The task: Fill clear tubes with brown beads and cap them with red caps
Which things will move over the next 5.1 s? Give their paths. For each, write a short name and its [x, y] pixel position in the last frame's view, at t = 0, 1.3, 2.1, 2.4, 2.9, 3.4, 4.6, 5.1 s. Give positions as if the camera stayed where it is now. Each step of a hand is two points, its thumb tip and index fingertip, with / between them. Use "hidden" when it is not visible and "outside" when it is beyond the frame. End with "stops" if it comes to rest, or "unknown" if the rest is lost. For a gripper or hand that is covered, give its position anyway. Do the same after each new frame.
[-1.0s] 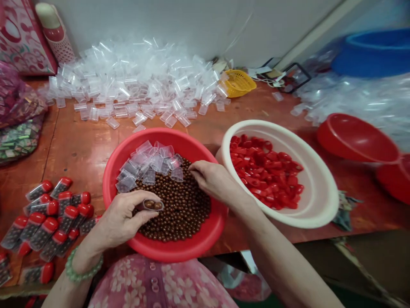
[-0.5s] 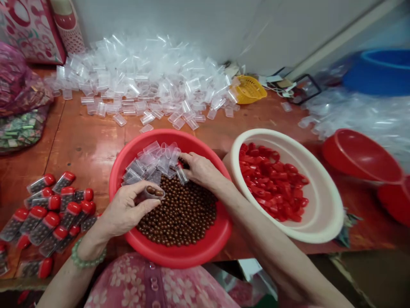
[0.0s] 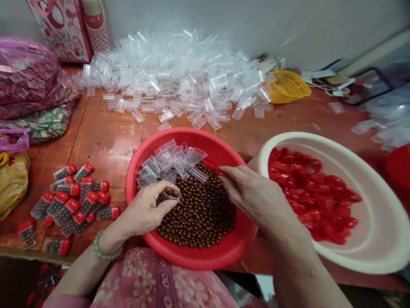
clear tube of brown beads: [169, 193] [167, 198] [168, 201] [166, 199] [167, 197] [164, 198] [162, 203] [158, 201]
red cap: [215, 169] [194, 185] [172, 190] [174, 190] [174, 189] [166, 191] [167, 196] [162, 194]
left hand: [180, 205]/[182, 200] [186, 206]/[179, 204] [185, 212]/[186, 207] [184, 208]/[181, 202] [187, 207]/[184, 200] [182, 208]/[183, 203] [186, 212]/[181, 206] [186, 213]/[180, 209]
right hand: [220, 177]/[215, 173] [192, 189]/[189, 179] [177, 194]/[171, 185] [180, 196]/[175, 187] [179, 193]/[177, 180] [173, 194]/[172, 186] [171, 204]/[169, 186] [158, 219]/[163, 184]

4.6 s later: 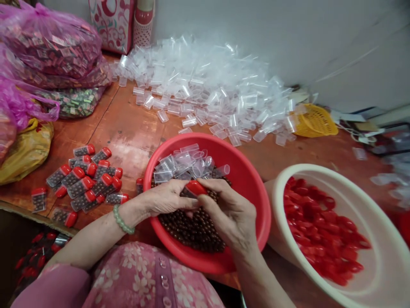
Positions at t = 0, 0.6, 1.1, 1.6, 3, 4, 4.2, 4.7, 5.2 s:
clear tube of brown beads: [189, 192] [186, 190] [188, 206] hidden [57, 191] stops
red cap: [195, 187] [192, 184] [191, 194] hidden [62, 183] stops
clear tube of brown beads: hidden hidden hidden hidden [182, 188] [191, 199] [191, 199] [190, 201] [188, 202]
left hand: [210, 207]/[201, 202] [210, 207]/[200, 204] [189, 178]/[197, 203] unknown
right hand: [192, 198]/[193, 181] [174, 209]/[189, 177] [178, 210]/[187, 185] [179, 215]/[187, 186] [186, 196]/[180, 189] [189, 204]/[187, 197] [188, 202]/[186, 208] [181, 216]/[178, 212] [189, 216]/[179, 198]

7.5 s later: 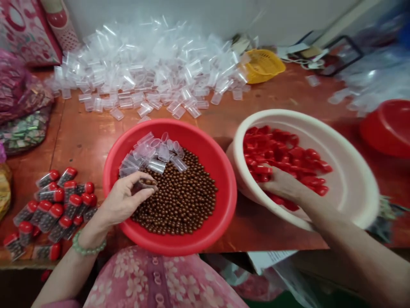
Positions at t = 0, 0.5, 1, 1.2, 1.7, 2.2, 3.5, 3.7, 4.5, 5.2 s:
clear tube of brown beads: [147, 185] [150, 189] [146, 183] [137, 185] [139, 188] [138, 185] [137, 182] [136, 182] [133, 178] [140, 181]
handful of red caps: [264, 174] [264, 170] [263, 163] [189, 165] [174, 165] stops
red cap: hidden hidden hidden hidden hidden hidden [154, 182] [159, 180] [147, 173] [153, 166]
left hand: [155, 189]/[155, 185] [159, 196]/[161, 189] [157, 193]/[157, 186] [149, 193]/[148, 179] [151, 197]/[152, 186] [151, 193]/[149, 186] [147, 187]/[146, 181] [149, 188]/[147, 183] [144, 181]/[141, 176] [149, 186]/[151, 179]

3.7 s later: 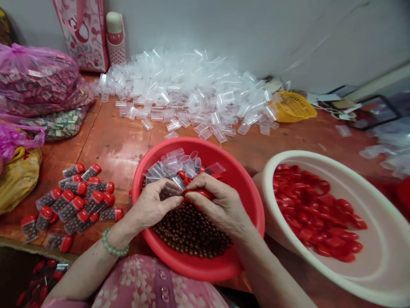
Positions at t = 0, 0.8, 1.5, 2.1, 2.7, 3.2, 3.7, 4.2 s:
clear tube of brown beads: [171, 191] [166, 186] [174, 191] [172, 193] [176, 196] [170, 193] [174, 199] [185, 206]
red cap: [199, 194] [183, 184] [192, 179] [178, 184] [179, 189] [174, 185] [177, 191] [186, 194]
left hand: [185, 199]/[182, 194] [179, 191]/[175, 186] [184, 197]/[186, 191] [183, 198]/[188, 193] [183, 204]/[189, 194] [188, 202]/[187, 199] [190, 201]/[196, 205] [182, 181]/[188, 193]
right hand: [185, 191]/[187, 194] [179, 187]/[182, 181] [191, 183]/[191, 172] [181, 188]/[176, 177] [181, 194]/[175, 185] [165, 207]/[171, 175] [178, 205]/[174, 183] [181, 205]/[187, 183]

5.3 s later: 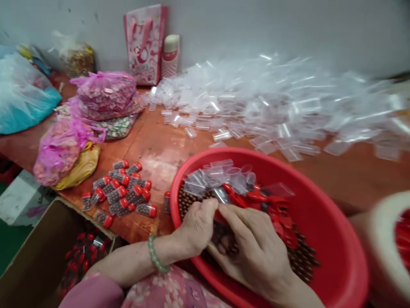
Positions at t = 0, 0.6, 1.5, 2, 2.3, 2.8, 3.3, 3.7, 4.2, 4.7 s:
clear tube of brown beads: [218, 229] [103, 186] [112, 188] stops
red cap: [220, 217] [108, 179] [117, 181] stops
clear tube of brown beads: hidden hidden [237, 187] [235, 216] [229, 222] [218, 213] [210, 206] [205, 201] [213, 203] [223, 211]
left hand: [217, 204]/[219, 218] [113, 184]/[111, 178] [204, 188]/[203, 190] [230, 218]/[239, 213] [223, 223]/[233, 200] [205, 184]/[212, 179] [204, 178]/[213, 181] [201, 188]/[209, 178] [208, 209]/[215, 186] [219, 218]/[232, 204]
right hand: [206, 230]/[216, 204] [249, 218]/[246, 211] [245, 191]/[235, 183] [239, 224]/[221, 198] [240, 229]/[212, 211] [233, 214]/[228, 215] [203, 218]/[192, 210] [202, 215]/[196, 197] [213, 216]/[204, 197] [225, 225]/[214, 200]

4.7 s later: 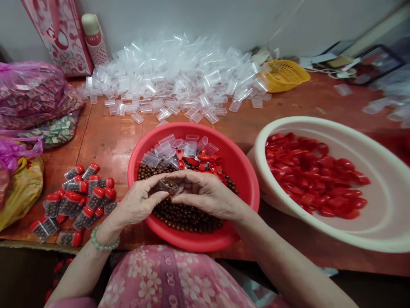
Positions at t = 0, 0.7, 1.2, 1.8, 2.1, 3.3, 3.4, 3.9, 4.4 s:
clear tube of brown beads: [170, 186] [161, 177] [159, 175] [157, 173] [153, 171] [157, 174] [161, 172] [165, 174] [166, 180]
red cap: hidden [178, 184] [180, 181] [179, 165] [170, 171] [185, 163] [184, 161] [186, 164] [170, 171]
left hand: [169, 193]/[176, 177] [166, 184]/[170, 179] [169, 180]/[171, 174] [171, 178]/[166, 172] [168, 174]/[161, 169] [173, 176]/[177, 172] [176, 178]/[179, 175] [181, 184]/[183, 182] [182, 191]/[184, 186]
right hand: [172, 198]/[162, 179] [189, 184]/[186, 186] [184, 182]/[178, 180] [181, 166]/[179, 163] [171, 172]/[169, 171] [184, 167]/[177, 160] [189, 164]/[179, 160] [190, 162]/[184, 158] [174, 171]/[168, 166]

